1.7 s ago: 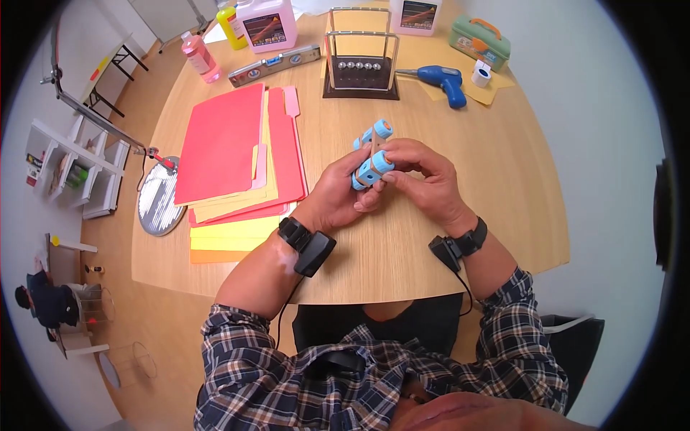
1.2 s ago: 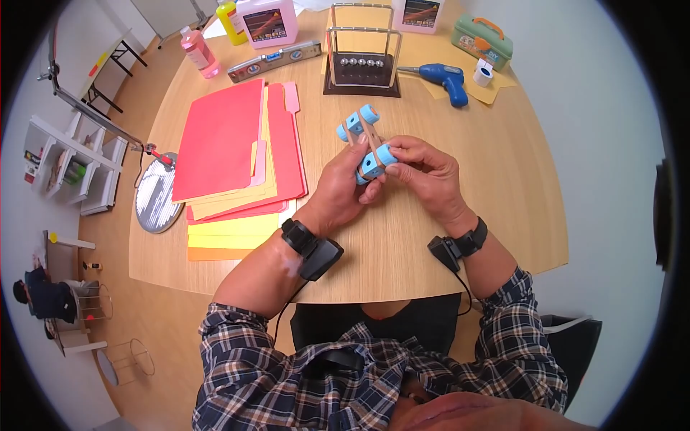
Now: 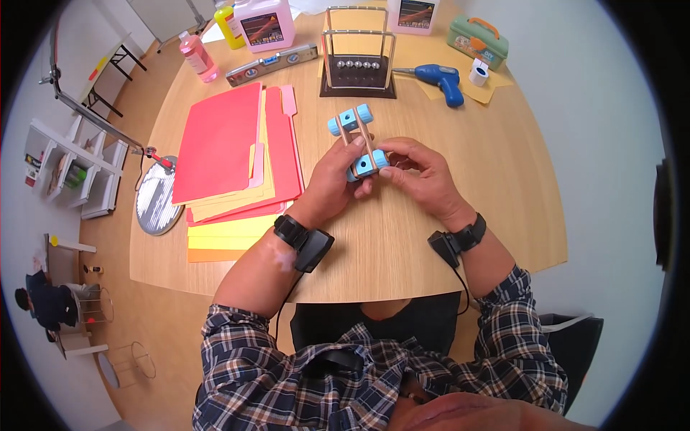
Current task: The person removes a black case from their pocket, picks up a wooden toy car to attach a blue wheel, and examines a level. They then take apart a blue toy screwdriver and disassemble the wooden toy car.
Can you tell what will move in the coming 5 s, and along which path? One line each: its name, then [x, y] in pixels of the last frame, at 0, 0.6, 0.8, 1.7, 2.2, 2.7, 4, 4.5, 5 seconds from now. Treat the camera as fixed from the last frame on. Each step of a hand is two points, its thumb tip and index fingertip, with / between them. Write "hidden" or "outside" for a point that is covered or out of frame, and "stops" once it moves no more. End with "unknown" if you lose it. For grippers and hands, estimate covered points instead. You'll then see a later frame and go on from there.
left hand: [356, 138]/[375, 142] [354, 138]/[362, 140] [356, 140]/[367, 139] [367, 146]/[375, 137] [364, 144]/[369, 138] [362, 146]/[379, 149] [365, 146]/[367, 132] [361, 144]/[376, 137] [361, 155]/[372, 136]
right hand: [385, 174]/[380, 148] [390, 164]/[389, 144] [389, 166]/[386, 150] [389, 164]/[389, 154] [385, 164]/[385, 150] [392, 161]/[388, 151] [389, 157]/[387, 139] [391, 157]/[385, 139] [398, 148]/[390, 140]

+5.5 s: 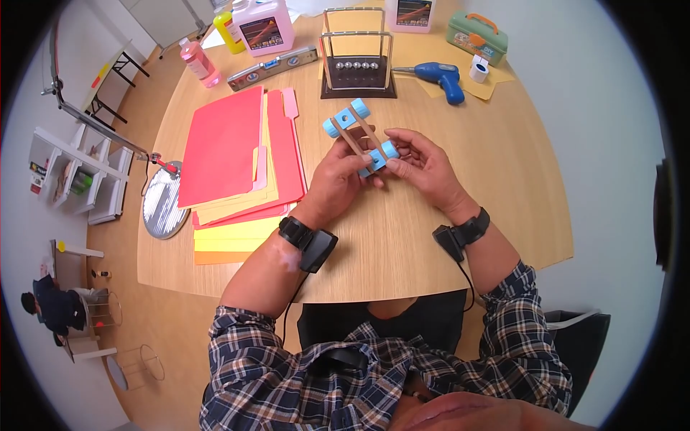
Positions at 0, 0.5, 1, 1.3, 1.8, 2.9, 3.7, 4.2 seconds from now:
wooden toy car with blue wheels: [361, 138] [361, 140] [388, 137] [392, 144] [384, 163] [381, 165] [379, 162] [369, 157]
left hand: [365, 155]/[372, 131] [361, 142]/[370, 126] [372, 149]/[383, 151] [377, 167]/[378, 149] [379, 180]/[401, 160] [378, 179]/[395, 157] [380, 174]/[380, 137] [368, 150]/[359, 130]
right hand: [390, 162]/[386, 135] [384, 169]/[383, 135] [396, 160]/[400, 125] [399, 165]/[401, 127] [389, 182]/[385, 144] [401, 173]/[397, 150] [398, 166]/[395, 151] [395, 157]/[390, 139]

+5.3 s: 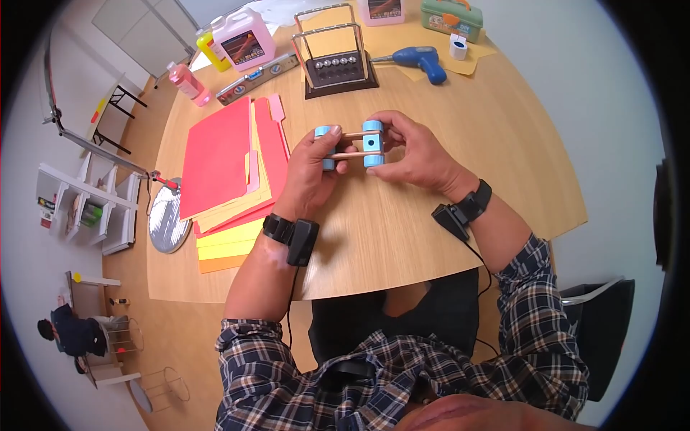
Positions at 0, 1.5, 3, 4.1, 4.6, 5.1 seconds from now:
wooden toy car with blue wheels: [349, 145] [369, 144] [348, 146] [343, 139] [359, 131] [359, 135]
left hand: [335, 127]/[340, 133] [344, 126]/[370, 136] [323, 119]/[340, 130] [328, 122]/[322, 122] [347, 138]/[337, 121] [346, 138]/[337, 122]
right hand: [372, 172]/[369, 122] [378, 172]/[373, 114] [378, 136]/[366, 124] [385, 119]/[377, 117] [383, 126]/[378, 108] [383, 132]/[390, 113]

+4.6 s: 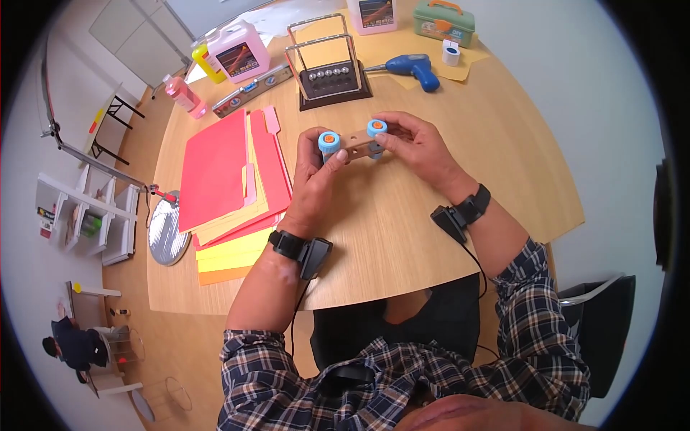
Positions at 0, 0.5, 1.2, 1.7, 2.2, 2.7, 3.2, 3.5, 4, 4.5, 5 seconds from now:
wooden toy car with blue wheels: [355, 143] [355, 148] [360, 150] [361, 152] [361, 152] [363, 147] [359, 148] [358, 150] [358, 150] [362, 149] [380, 186]
left hand: [342, 151]/[332, 134] [341, 151]/[332, 134] [350, 162]/[339, 135] [336, 174]/[336, 129] [346, 175]/[342, 141] [342, 163]/[343, 144] [339, 155]/[350, 148] [342, 154]/[349, 154] [329, 144]/[344, 145] [340, 154]/[348, 149] [361, 176]/[369, 177]
right hand: [378, 138]/[373, 119] [378, 143]/[384, 124] [385, 158]/[375, 118] [388, 167]/[374, 122] [385, 165]/[374, 132] [381, 153]/[375, 134] [377, 148]/[373, 137] [377, 150]/[372, 140] [377, 150]/[372, 138] [380, 139]/[378, 118] [373, 158]/[363, 151]

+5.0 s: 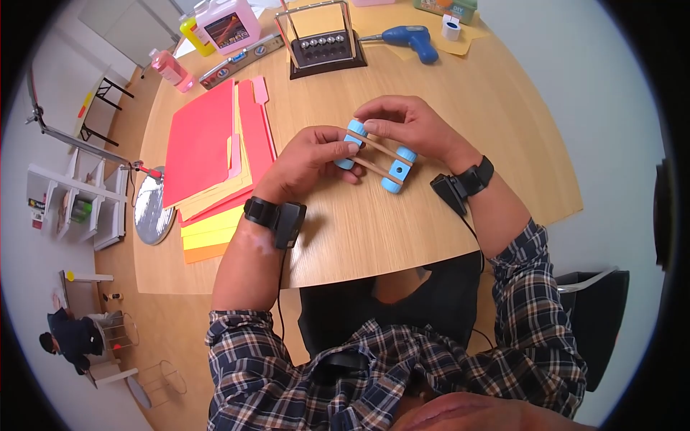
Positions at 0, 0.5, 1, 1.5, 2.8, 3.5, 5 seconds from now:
wooden toy car with blue wheels: [375, 156] [374, 155] [374, 157] [371, 158] [369, 145] [373, 126] [381, 117]
left hand: [355, 145]/[363, 147] [348, 139]/[362, 143] [347, 141]/[366, 142] [351, 144]/[362, 142] [342, 129]/[357, 135] [354, 139]/[361, 131] [317, 110]/[323, 108]
right hand: [368, 127]/[358, 119] [369, 129]/[358, 122] [366, 130]/[358, 120] [365, 131]/[358, 123] [365, 143]/[349, 119] [372, 123]/[358, 96] [381, 113]/[368, 87]

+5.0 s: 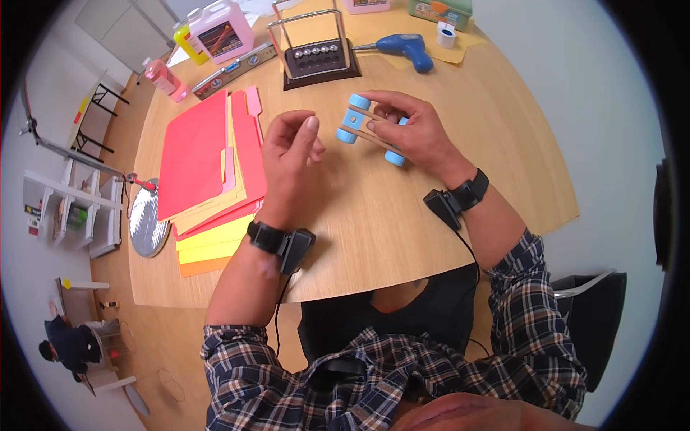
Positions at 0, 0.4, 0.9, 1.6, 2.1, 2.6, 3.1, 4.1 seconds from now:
wooden toy car with blue wheels: [375, 129] [370, 138] [367, 142] [372, 138] [374, 138] [367, 148] [367, 148] [359, 172]
left hand: [310, 123]/[316, 120] [345, 321]/[414, 271] [325, 328]/[396, 307] [353, 153]/[327, 134] [348, 140]/[336, 134] [348, 137]/[357, 138] [347, 138]/[360, 139] [331, 140]/[352, 153]
right hand: [375, 126]/[362, 99] [366, 136]/[356, 111] [364, 138]/[353, 113] [369, 135]/[357, 108] [370, 134]/[358, 109] [360, 143]/[347, 120] [362, 141]/[349, 121] [363, 144]/[350, 126]

